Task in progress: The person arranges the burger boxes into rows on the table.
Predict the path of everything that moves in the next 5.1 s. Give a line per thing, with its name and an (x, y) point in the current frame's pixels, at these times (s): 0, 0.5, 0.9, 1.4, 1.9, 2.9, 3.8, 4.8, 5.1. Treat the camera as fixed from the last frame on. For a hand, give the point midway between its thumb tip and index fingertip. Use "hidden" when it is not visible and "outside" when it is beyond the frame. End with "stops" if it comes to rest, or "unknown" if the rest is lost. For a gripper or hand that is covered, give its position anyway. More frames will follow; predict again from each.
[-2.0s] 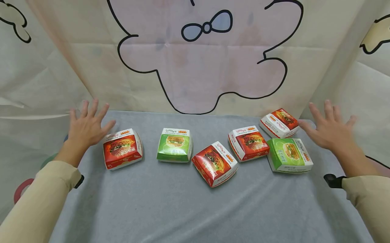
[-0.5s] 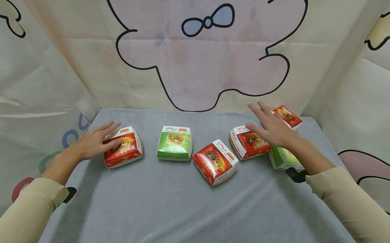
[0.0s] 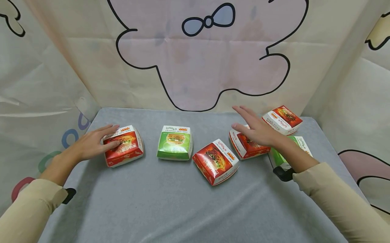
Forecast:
red burger box: (124, 145) (126, 143) (130, 139) (136, 133) (141, 127) (153, 120) (164, 119) (171, 121) (173, 122)
green burger box: (175, 142) (175, 142) (175, 142) (175, 142) (175, 142) (175, 142) (178, 144) (184, 148) (186, 150)
left hand: (121, 135) (122, 132) (125, 129) (131, 123) (136, 117) (148, 112) (159, 113) (167, 116) (169, 117)
right hand: (236, 116) (228, 115) (223, 114) (219, 114) (215, 114) (214, 114) unknown

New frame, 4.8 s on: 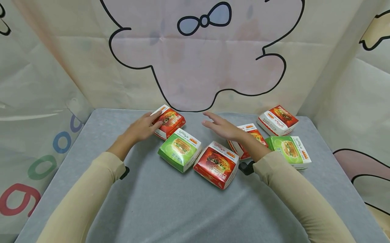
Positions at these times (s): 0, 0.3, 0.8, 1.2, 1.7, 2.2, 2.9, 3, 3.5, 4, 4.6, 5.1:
green burger box: (180, 150) (182, 151) (185, 152) (186, 153) (189, 153) stops
red burger box: (216, 165) (219, 166) (221, 168) (222, 169) (223, 173) stops
right hand: (206, 117) (202, 118) (192, 120) (183, 123) (179, 124) (178, 125) (179, 124) (178, 125) (177, 128) (178, 129) (179, 128) (175, 132)

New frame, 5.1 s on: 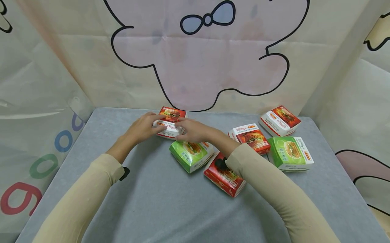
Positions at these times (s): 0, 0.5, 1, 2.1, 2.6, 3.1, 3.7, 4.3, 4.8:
green burger box: (191, 153) (191, 153) (191, 153) (191, 153) (191, 153) (193, 152) (193, 152) (188, 155) (184, 157)
left hand: (168, 122) (166, 122) (166, 122) (165, 122) (165, 119) (182, 136) (186, 149) (183, 151) (179, 151)

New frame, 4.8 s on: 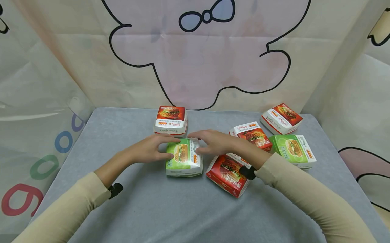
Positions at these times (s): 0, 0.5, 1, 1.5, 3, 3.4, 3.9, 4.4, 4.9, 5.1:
green burger box: (185, 157) (180, 158) (174, 159) (173, 160) (171, 157) (171, 157) (170, 157) (170, 157) (167, 156) (165, 156)
left hand: (179, 150) (177, 148) (172, 154) (169, 154) (170, 157) (169, 158) (168, 159) (168, 159) (165, 157) (163, 157)
right hand: (193, 144) (191, 148) (187, 152) (184, 148) (179, 153) (178, 153) (183, 153) (183, 155) (180, 153) (178, 153)

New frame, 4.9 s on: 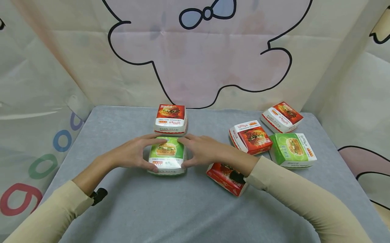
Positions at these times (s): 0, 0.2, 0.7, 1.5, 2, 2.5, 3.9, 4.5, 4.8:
red burger box: (229, 172) (229, 172) (229, 172) (229, 172) (229, 172) (229, 172) (226, 167) (223, 162) (222, 160)
left hand: (165, 157) (163, 156) (161, 155) (161, 155) (171, 146) (197, 161) (216, 176) (214, 172) (214, 169)
right hand: (181, 152) (179, 152) (176, 153) (176, 152) (199, 144) (221, 152) (223, 154) (220, 149) (220, 147)

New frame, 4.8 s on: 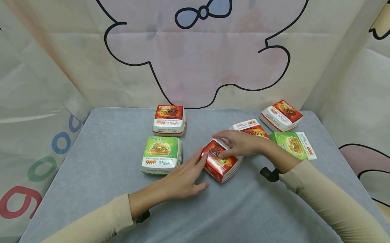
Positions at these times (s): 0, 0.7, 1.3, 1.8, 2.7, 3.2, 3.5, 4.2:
red burger box: (220, 160) (218, 157) (217, 156) (217, 155) (215, 155) stops
left hand: (212, 169) (215, 164) (214, 161) (211, 159) (217, 161) (216, 160) (214, 160) (212, 162)

